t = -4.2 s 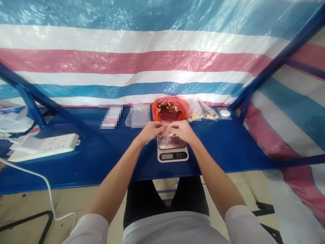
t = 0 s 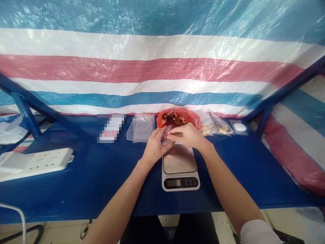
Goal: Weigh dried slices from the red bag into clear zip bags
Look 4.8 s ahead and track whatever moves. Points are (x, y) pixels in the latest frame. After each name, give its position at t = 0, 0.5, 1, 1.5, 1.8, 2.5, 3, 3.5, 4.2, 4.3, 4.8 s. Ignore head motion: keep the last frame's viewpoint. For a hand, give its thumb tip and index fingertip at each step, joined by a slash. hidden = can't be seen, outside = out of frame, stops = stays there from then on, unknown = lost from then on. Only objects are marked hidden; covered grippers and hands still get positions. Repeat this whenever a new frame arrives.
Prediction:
clear zip bag: (167, 138) (171, 138) (171, 136) (168, 135) (167, 135) (167, 133) (168, 135) (169, 134) (163, 132) stops
left hand: (173, 141)/(169, 127) (180, 145)/(170, 121) (177, 136)/(176, 129) (172, 137)/(171, 126) (172, 137)/(170, 125) (176, 140)/(168, 123) (176, 138)/(172, 126) (175, 135)/(170, 126) (169, 133)/(164, 125) stops
right hand: (169, 136)/(169, 139) (171, 135)/(170, 134) (173, 132)/(171, 131) (173, 136)/(167, 131) (173, 134)/(170, 132) (174, 132)/(172, 133) (171, 134)/(169, 135) (176, 127)/(172, 127) (165, 119)/(165, 119) stops

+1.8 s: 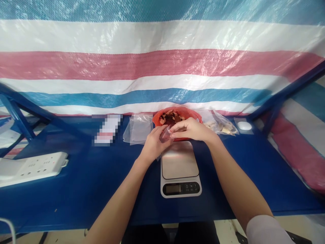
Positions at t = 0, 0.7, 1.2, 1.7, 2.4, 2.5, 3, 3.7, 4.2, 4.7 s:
clear zip bag: (166, 138) (165, 135) (166, 137) (167, 136) (161, 134) (160, 134) (159, 135) (163, 136) (168, 134) (164, 136)
dried slices, pale and brown: hidden hidden hidden hidden hidden hidden (164, 120) (172, 120) (175, 121) (168, 130)
left hand: (172, 139)/(169, 126) (175, 143)/(167, 124) (176, 140)/(171, 127) (174, 138)/(169, 127) (168, 135)/(162, 126) (168, 135)/(161, 125) (167, 134)/(160, 125) (173, 133)/(166, 123) (178, 134)/(171, 121) (176, 138)/(168, 121)
right hand: (172, 137)/(168, 134) (173, 134)/(171, 135) (169, 136)/(168, 137) (174, 129)/(171, 128) (164, 119)/(164, 119) (163, 119)/(164, 119) (163, 121)/(163, 119) (175, 117)/(174, 115) (176, 117)/(175, 113) (170, 127)/(167, 126)

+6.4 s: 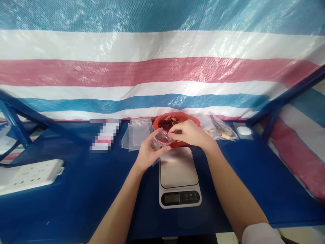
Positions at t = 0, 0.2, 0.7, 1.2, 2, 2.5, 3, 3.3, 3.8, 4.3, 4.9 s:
clear zip bag: (160, 143) (159, 142) (157, 141) (156, 142) (160, 140) (161, 143) (160, 145) (159, 143) (164, 144) (176, 151) (183, 156)
dried slices, pale and brown: hidden hidden hidden hidden (172, 121) (165, 140) hidden hidden hidden hidden hidden
left hand: (171, 147)/(163, 129) (168, 144)/(161, 130) (165, 141)/(159, 130) (165, 140)/(158, 130) (169, 142)/(162, 130) (171, 146)/(166, 132) (169, 147)/(166, 132) (168, 144)/(162, 130) (168, 150)/(165, 132) (175, 157)/(176, 142) (180, 160)/(179, 145)
right hand: (171, 135)/(168, 139) (171, 133)/(169, 136) (166, 126)/(163, 125) (163, 123)/(161, 125) (172, 122)/(169, 121) (169, 139)/(166, 143) unknown

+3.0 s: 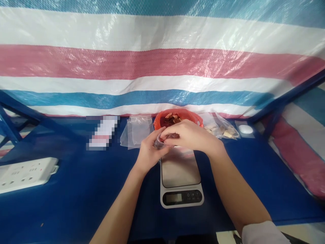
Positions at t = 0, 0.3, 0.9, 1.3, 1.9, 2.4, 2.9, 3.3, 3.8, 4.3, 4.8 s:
clear zip bag: (160, 143) (160, 141) (165, 142) (178, 149) (185, 155) (186, 154) (182, 151) stops
left hand: (171, 145)/(168, 129) (171, 142)/(164, 127) (170, 149)/(166, 130) (177, 155)/(179, 140) (182, 158)/(182, 143) (175, 164)/(176, 148) (155, 154)/(157, 143) (155, 156)/(156, 143) (156, 157)/(156, 143) (156, 157)/(157, 143) (159, 157)/(161, 147)

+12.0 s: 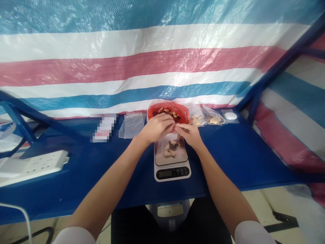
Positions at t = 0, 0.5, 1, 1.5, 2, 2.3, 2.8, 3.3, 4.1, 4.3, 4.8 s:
clear zip bag: (169, 142) (170, 143) (171, 144) (171, 145) (172, 144) (172, 144) (176, 141) (170, 138) (170, 142) stops
left hand: (175, 126)/(175, 128) (173, 126)/(174, 129) (174, 125)/(175, 126) (176, 125)/(173, 130) (175, 126)/(176, 127) (176, 124)/(175, 128) (171, 120)/(170, 121) (167, 123)/(166, 126) (166, 126)/(165, 130) stops

